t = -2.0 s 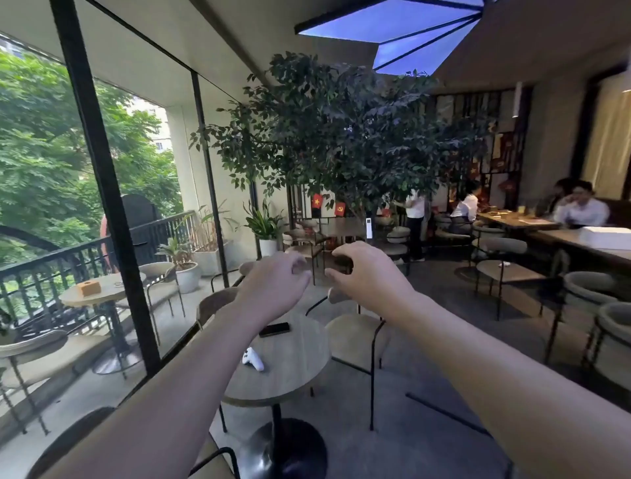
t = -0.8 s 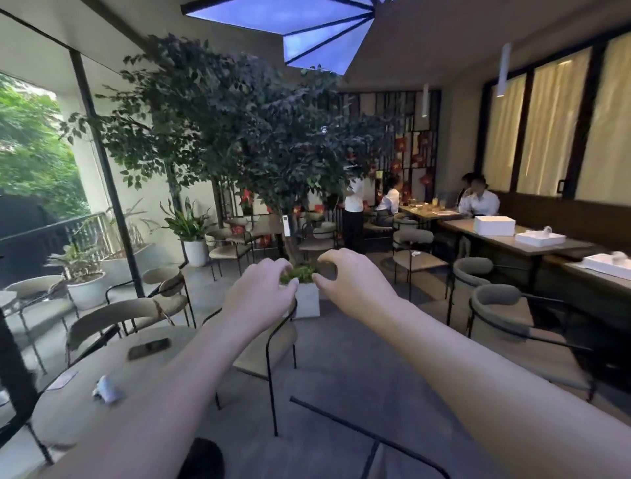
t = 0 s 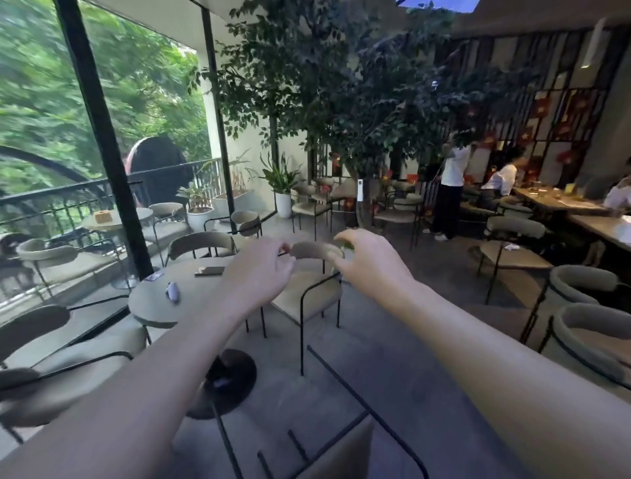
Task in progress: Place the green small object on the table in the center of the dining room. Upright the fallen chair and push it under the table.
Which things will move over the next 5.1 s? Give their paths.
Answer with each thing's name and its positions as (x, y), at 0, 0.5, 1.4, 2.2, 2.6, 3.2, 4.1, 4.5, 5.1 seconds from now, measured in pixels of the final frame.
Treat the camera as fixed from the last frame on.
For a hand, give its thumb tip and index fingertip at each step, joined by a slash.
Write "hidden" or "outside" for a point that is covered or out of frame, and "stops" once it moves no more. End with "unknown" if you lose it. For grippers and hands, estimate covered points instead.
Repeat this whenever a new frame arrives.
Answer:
gray padded chair with black metal frame: (337, 452) (337, 452) (337, 452) (337, 452) (337, 452) (337, 452) (337, 452) outside outside
left hand: (294, 254)/(290, 248) (311, 280)/(303, 272) (343, 340)/(332, 339) (371, 404)/(364, 397) (404, 452)/(396, 442) outside outside outside outside
right hand: (330, 250)/(336, 238) (342, 266)/(344, 253) (372, 329)/(369, 322) (387, 405)/(388, 400) (417, 465)/(421, 461) outside outside outside outside

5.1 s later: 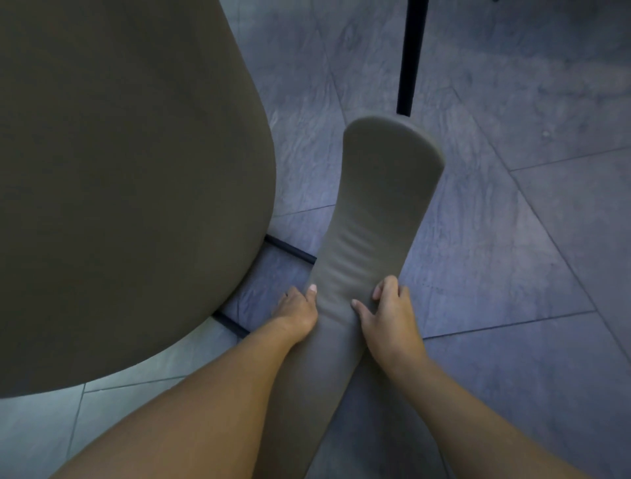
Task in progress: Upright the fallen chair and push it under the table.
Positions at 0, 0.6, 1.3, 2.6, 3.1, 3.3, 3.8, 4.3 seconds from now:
left hand: (311, 283)/(291, 293) (305, 211)/(298, 254) outside outside unknown
right hand: (358, 300)/(379, 299) (405, 193)/(472, 165) unknown

